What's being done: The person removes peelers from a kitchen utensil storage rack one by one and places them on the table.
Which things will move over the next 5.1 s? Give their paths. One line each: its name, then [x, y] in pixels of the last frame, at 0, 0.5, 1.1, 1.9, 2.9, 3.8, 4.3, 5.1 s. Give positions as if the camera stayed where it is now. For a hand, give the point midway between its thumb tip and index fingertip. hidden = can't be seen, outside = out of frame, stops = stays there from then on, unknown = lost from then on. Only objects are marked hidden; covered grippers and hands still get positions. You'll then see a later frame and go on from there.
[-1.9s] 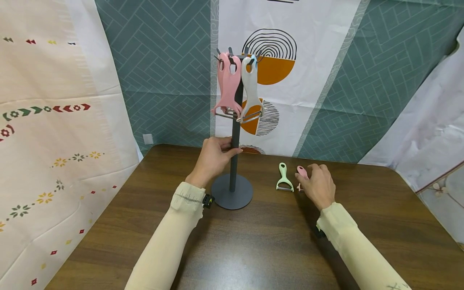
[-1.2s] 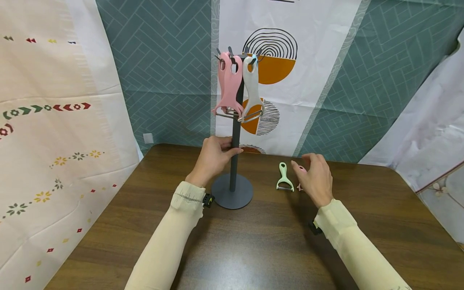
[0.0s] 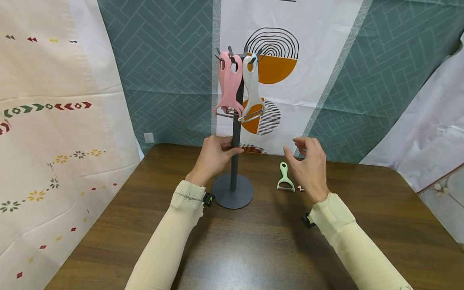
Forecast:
right hand: [288, 145] [285, 139] [277, 134] [268, 126] [255, 115] [249, 107] stops

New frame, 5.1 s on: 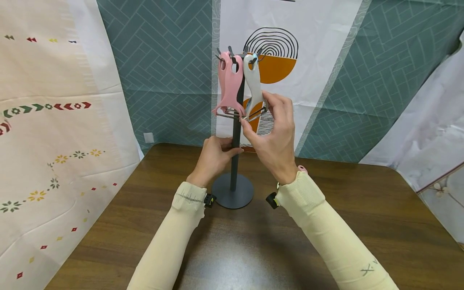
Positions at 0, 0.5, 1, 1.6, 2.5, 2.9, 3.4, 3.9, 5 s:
white peeler: [254, 87] [256, 86] [260, 83] [268, 87] [279, 100] [286, 106] [293, 114] [300, 119] [315, 133]
right hand: [248, 105] [249, 103] [252, 102] [261, 104] [273, 117] [280, 123] [287, 128] [295, 132] [310, 144]

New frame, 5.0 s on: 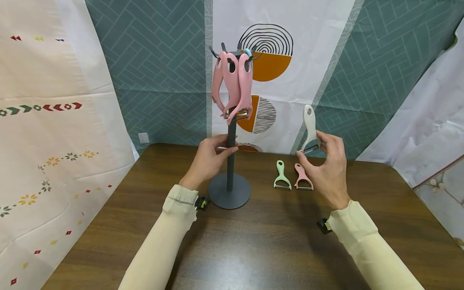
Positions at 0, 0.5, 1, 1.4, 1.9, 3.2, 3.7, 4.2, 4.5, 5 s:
white peeler: [311, 131] [314, 136] [315, 139] [319, 142] [321, 146] [327, 158] [327, 162] [326, 165] [325, 166] [323, 168]
right hand: [306, 143] [308, 146] [311, 150] [314, 152] [317, 156] [322, 167] [323, 170] [323, 174] [323, 175] [321, 177]

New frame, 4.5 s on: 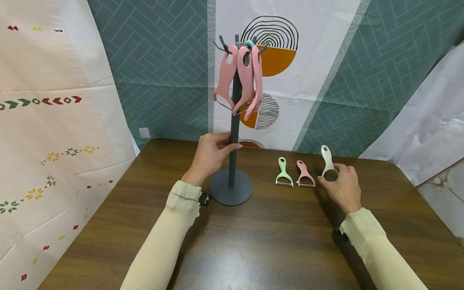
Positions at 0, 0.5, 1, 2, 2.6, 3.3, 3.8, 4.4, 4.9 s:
white peeler: [328, 164] [326, 166] [324, 169] stops
right hand: [326, 173] [324, 175] [322, 178] [321, 181] [320, 181] [321, 182] [320, 181] [319, 171] [313, 162]

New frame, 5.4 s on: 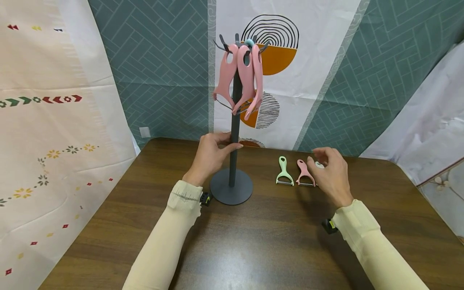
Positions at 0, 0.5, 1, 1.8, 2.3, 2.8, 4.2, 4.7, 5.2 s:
right hand: [310, 155] [306, 150] [304, 148] [297, 141] [291, 137] [287, 130] [271, 114] [266, 109] [262, 103]

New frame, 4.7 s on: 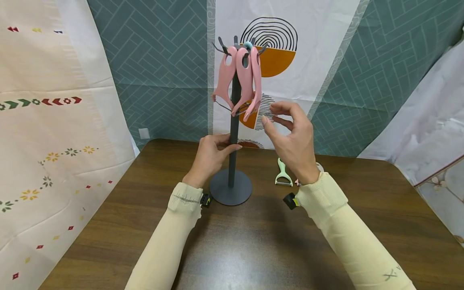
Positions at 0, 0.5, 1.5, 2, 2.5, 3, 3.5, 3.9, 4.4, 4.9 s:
pink peeler: [257, 83] [257, 83] [256, 82] [258, 82] [261, 81] [264, 77] [269, 75] [278, 78] [292, 91] [300, 101]
right hand: [265, 111] [261, 106] [244, 103] [247, 102] [250, 102] [254, 99] [259, 98] [267, 100] [280, 109] [289, 117]

